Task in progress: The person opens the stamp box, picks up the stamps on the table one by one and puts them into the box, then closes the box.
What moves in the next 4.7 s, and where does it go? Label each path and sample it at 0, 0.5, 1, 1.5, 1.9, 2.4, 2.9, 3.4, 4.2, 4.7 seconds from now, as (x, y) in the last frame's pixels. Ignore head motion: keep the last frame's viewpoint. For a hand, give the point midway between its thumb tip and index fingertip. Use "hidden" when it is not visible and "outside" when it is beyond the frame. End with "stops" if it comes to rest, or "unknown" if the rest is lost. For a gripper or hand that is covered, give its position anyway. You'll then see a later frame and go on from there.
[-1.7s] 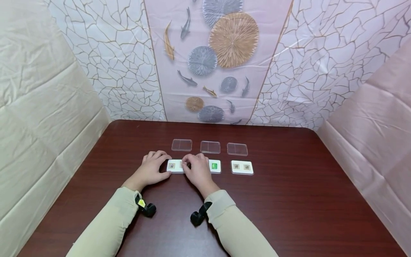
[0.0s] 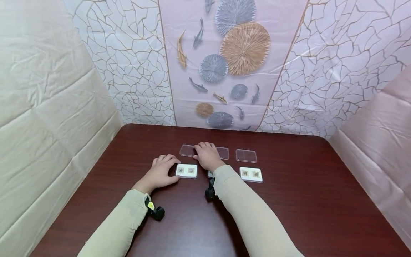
clear plastic lid: (189, 151) (188, 155) (188, 159) (184, 165) (185, 169) (186, 170) (186, 171) (187, 171) (181, 171) (181, 171)
left hand: (185, 170) (185, 169) (185, 169) (185, 168) (185, 167) (185, 167) (185, 168) (186, 168) (192, 166) (208, 169)
right hand: (198, 151) (197, 156) (198, 161) (195, 166) (195, 170) (195, 170) (196, 171) (196, 172) (226, 150) (226, 152)

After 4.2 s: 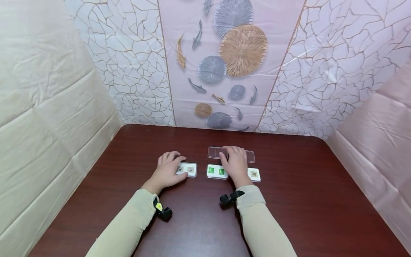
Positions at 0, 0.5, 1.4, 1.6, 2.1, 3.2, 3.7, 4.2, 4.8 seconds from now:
clear plastic lid: (218, 153) (217, 153) (215, 155) (216, 157) (217, 167) (217, 172) stops
left hand: (191, 165) (207, 169) (213, 169) (213, 170) (212, 170) (214, 170) (214, 170) (216, 169) (236, 172)
right hand: (225, 150) (225, 152) (223, 157) (224, 159) (226, 168) (225, 174) (225, 175) (240, 159) (252, 155)

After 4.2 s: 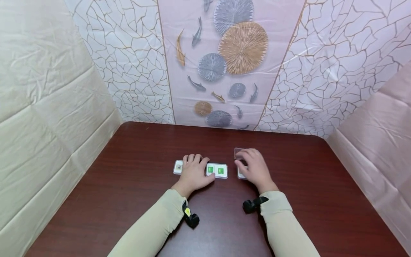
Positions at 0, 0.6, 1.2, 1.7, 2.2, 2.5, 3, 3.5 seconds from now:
clear plastic lid: (241, 153) (244, 154) (247, 155) (250, 170) stops
left hand: (216, 167) (235, 171) (241, 173) (242, 172) stops
right hand: (240, 158) (252, 154) (255, 158) (258, 171) stops

